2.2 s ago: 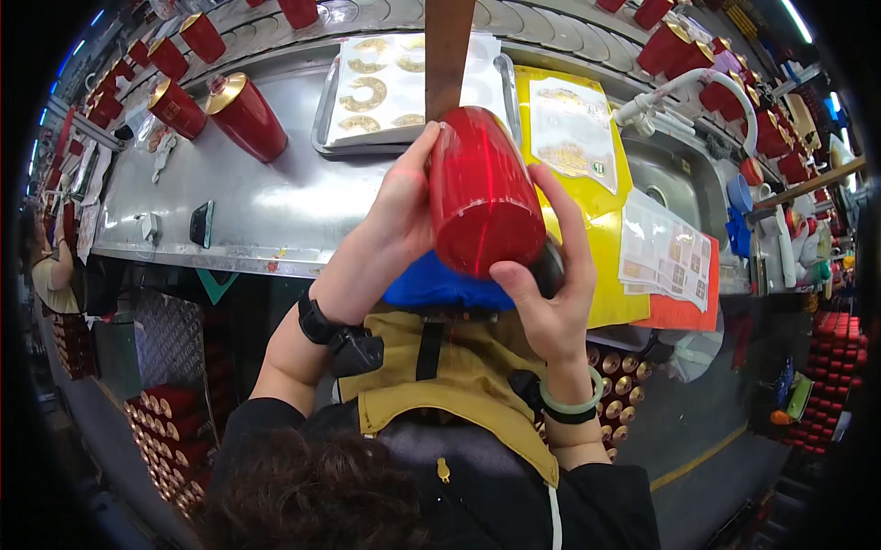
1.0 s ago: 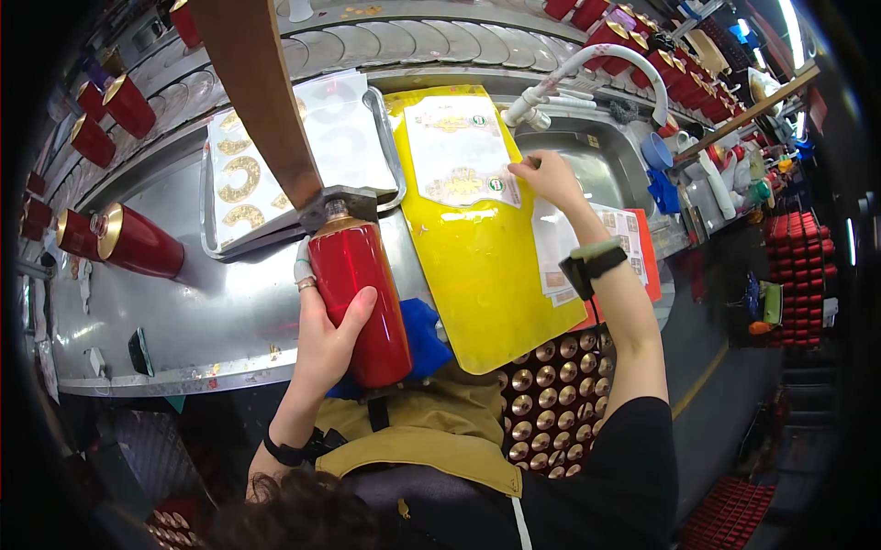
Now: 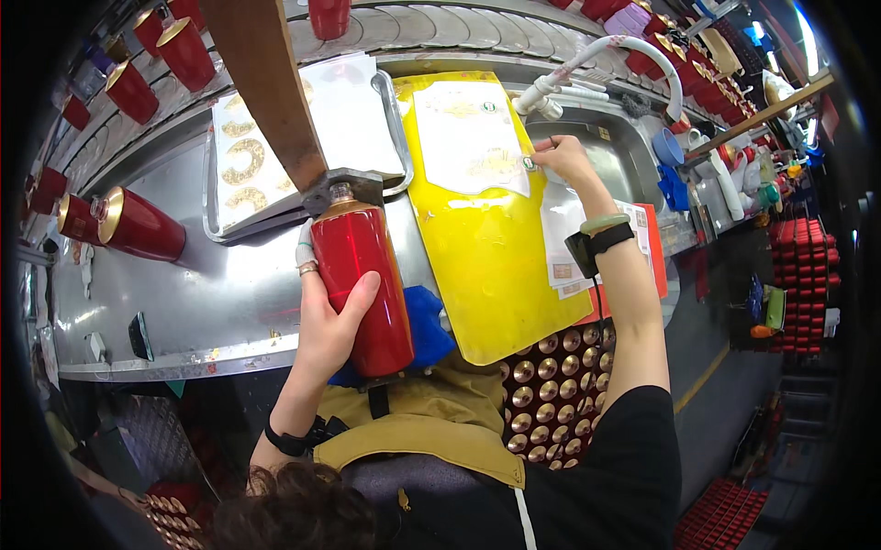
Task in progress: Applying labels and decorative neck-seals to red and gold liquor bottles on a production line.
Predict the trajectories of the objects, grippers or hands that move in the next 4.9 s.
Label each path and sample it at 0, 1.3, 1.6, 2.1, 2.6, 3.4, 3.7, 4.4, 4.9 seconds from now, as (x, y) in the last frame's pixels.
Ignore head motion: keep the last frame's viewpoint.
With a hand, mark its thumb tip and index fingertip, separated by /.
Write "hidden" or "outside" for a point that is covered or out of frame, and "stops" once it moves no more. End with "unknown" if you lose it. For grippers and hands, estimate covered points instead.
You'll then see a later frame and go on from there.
large gold character decal with green emblem: (496, 165) (562, 139) (552, 156) (567, 166) (566, 168) (321, 292) (346, 323) (342, 294) (342, 281)
dark green scraper card: hidden hidden hidden hidden hidden hidden hidden (424, 175) (409, 217)
left hand: (371, 274)/(339, 233) (358, 273)/(325, 234) (356, 277)/(324, 238) (363, 274)/(328, 230) (378, 271)/(323, 217) (371, 233)/(297, 151) (254, 245)/(278, 210) (400, 338)/(331, 255) (411, 349)/(329, 255)
right hand: (529, 158)/(537, 153) (583, 133)/(592, 138) (569, 164)/(576, 158) (558, 144)/(553, 138) (563, 144)/(563, 141) (503, 125)/(501, 112) (444, 235)/(437, 231) (372, 195)/(372, 177) (355, 219)/(374, 199)

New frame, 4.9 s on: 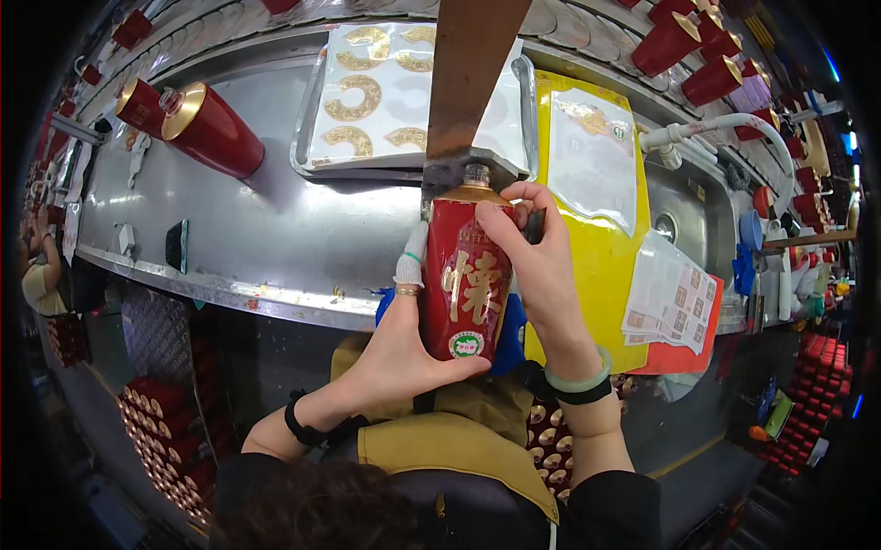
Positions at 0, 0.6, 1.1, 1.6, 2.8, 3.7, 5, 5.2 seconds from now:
large gold character decal with green emblem: (471, 285) (470, 284) (468, 281) (469, 282) (471, 291) (467, 275) (470, 262) (469, 265)
dark green scraper card: (533, 227) (537, 254) (535, 252) (536, 253) (537, 258) (538, 245) (535, 238) (534, 238)
right hand: (479, 210)/(499, 194) (481, 246)/(503, 199) (479, 241)/(501, 198) (481, 242)/(501, 199) (478, 255)/(505, 205) (480, 238)/(500, 195) (479, 227)/(502, 180) (478, 226)/(500, 180)

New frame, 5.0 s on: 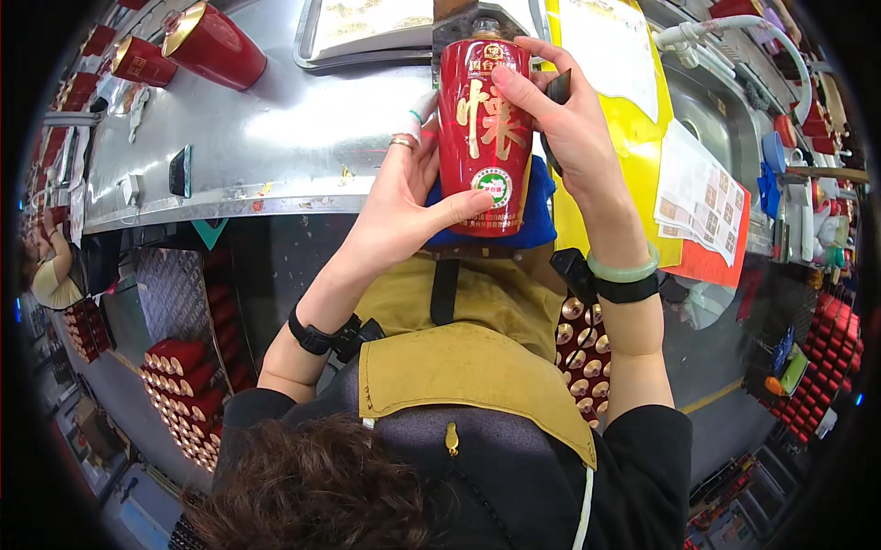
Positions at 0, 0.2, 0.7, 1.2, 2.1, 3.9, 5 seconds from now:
dark green scraper card: (556, 96) (556, 96) (558, 136) (521, 272) (514, 275) (559, 115) (483, 192)
right hand: (496, 77)/(516, 47) (494, 76)/(513, 47) (559, 93)/(549, 66) (518, 252)/(519, 226) (509, 250)/(512, 225) (499, 111)/(522, 110) (507, 199)/(482, 185)

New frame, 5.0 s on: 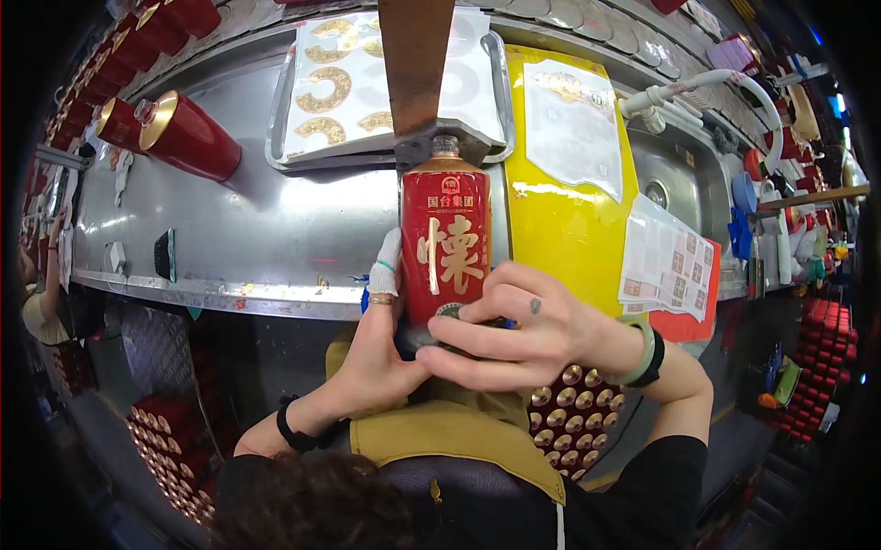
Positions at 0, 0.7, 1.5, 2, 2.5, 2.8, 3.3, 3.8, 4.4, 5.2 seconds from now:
large gold character decal with green emblem: (450, 254) (452, 251) (449, 254) (452, 247) (481, 254) (485, 251) (459, 252) (447, 252) (455, 261) (455, 261)
dark green scraper card: (443, 324) (544, 227) (520, 285) (536, 290) (495, 318) (459, 329) (489, 250) (470, 234) (543, 234) hidden
left hand: (459, 344)/(401, 230) (418, 307)/(394, 223) (426, 328)/(392, 246) (443, 347)/(401, 270) (446, 325)/(408, 260) (440, 320)/(400, 257) (440, 327)/(403, 260) (435, 329)/(408, 261) (444, 361)/(461, 256) (338, 306)/(350, 161)
right hand: (465, 326)/(441, 322) (549, 218)/(556, 194) (522, 279)/(529, 260) (541, 282)/(550, 261) (496, 307)/(509, 284) (462, 316)/(470, 288) (487, 232)/(502, 208) (467, 225)/(481, 192) (547, 219)/(554, 193) (433, 303)/(408, 298)

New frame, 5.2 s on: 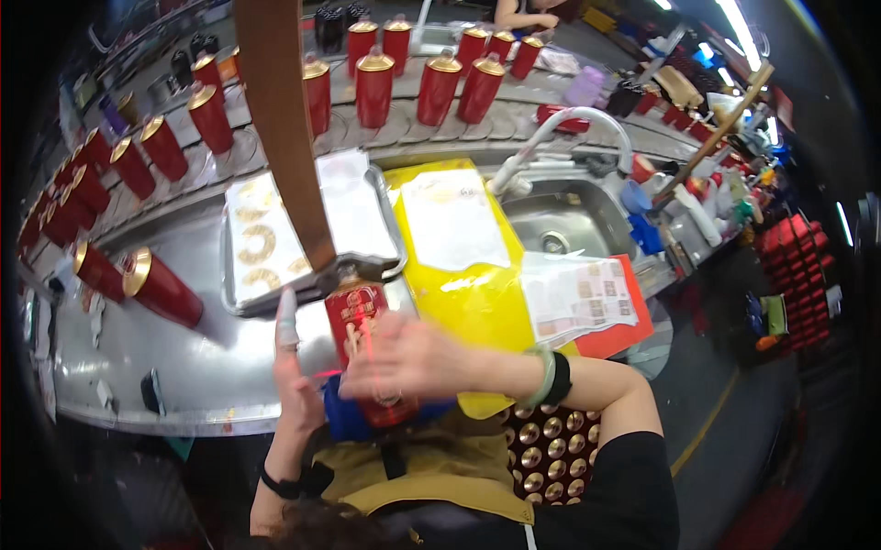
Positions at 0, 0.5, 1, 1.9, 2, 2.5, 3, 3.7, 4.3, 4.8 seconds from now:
large gold character decal with green emblem: (366, 341) (366, 341) (377, 351) (356, 346) (360, 342) (368, 348) (386, 325) (372, 337) (386, 335) (387, 335)
dark green scraper card: hidden hidden hidden hidden hidden hidden hidden (387, 340) (415, 398) (389, 415)
left hand: (301, 394)/(287, 293) (252, 386)/(262, 295) (361, 467)/(319, 350) (390, 410)/(322, 345) (391, 412)/(324, 344) (387, 414)/(328, 359) (411, 406)/(331, 342) (397, 407)/(341, 342) (401, 405)/(332, 345) (405, 400)/(329, 344)
right hand: (372, 382)/(352, 383) (352, 405)/(350, 398) (360, 353)/(346, 346) (377, 347)/(365, 333) (382, 397)/(366, 387) (387, 426)/(379, 422) (376, 377)/(371, 368) (413, 341)/(398, 347) (442, 410)/(418, 411) (406, 417)/(388, 404)

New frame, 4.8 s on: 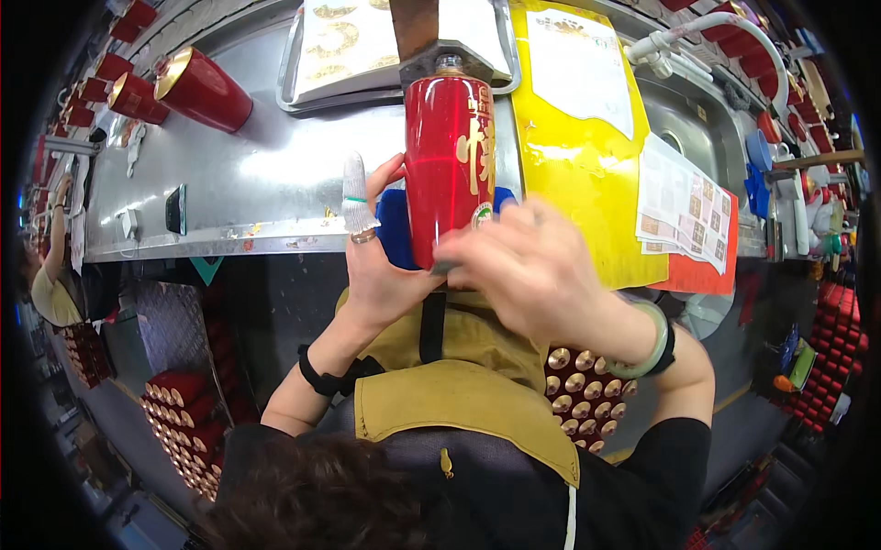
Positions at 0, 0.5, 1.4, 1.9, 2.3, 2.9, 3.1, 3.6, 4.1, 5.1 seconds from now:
large gold character decal with green emblem: (476, 157) (453, 160) (477, 154) (465, 163) hidden hidden hidden hidden hidden hidden
dark green scraper card: (446, 264) (421, 297) (443, 232) (463, 171) (612, 190) (673, 198) (678, 156) (667, 149) (639, 133) (530, 132)
small gold square decal: hidden hidden hidden hidden hidden hidden (666, 158) (638, 146) (569, 123) (459, 132)
left hand: (468, 251)/(393, 156) (449, 254)/(369, 167) (455, 254)/(394, 174) (451, 254)/(387, 163) (457, 260)/(407, 153) (455, 260)/(409, 155) (455, 257)/(414, 152) (464, 263)/(421, 155) (465, 274)/(411, 154) (450, 156)/(437, 115)
right hand: (465, 273)/(449, 248) (465, 297)/(453, 298) (463, 222)/(454, 194) (481, 189)/(482, 169) (586, 177)/(591, 145) (672, 202)/(667, 179) (670, 164)/(669, 144) (647, 128)/(650, 125) (591, 127)/(599, 123) (474, 123)/(479, 118)

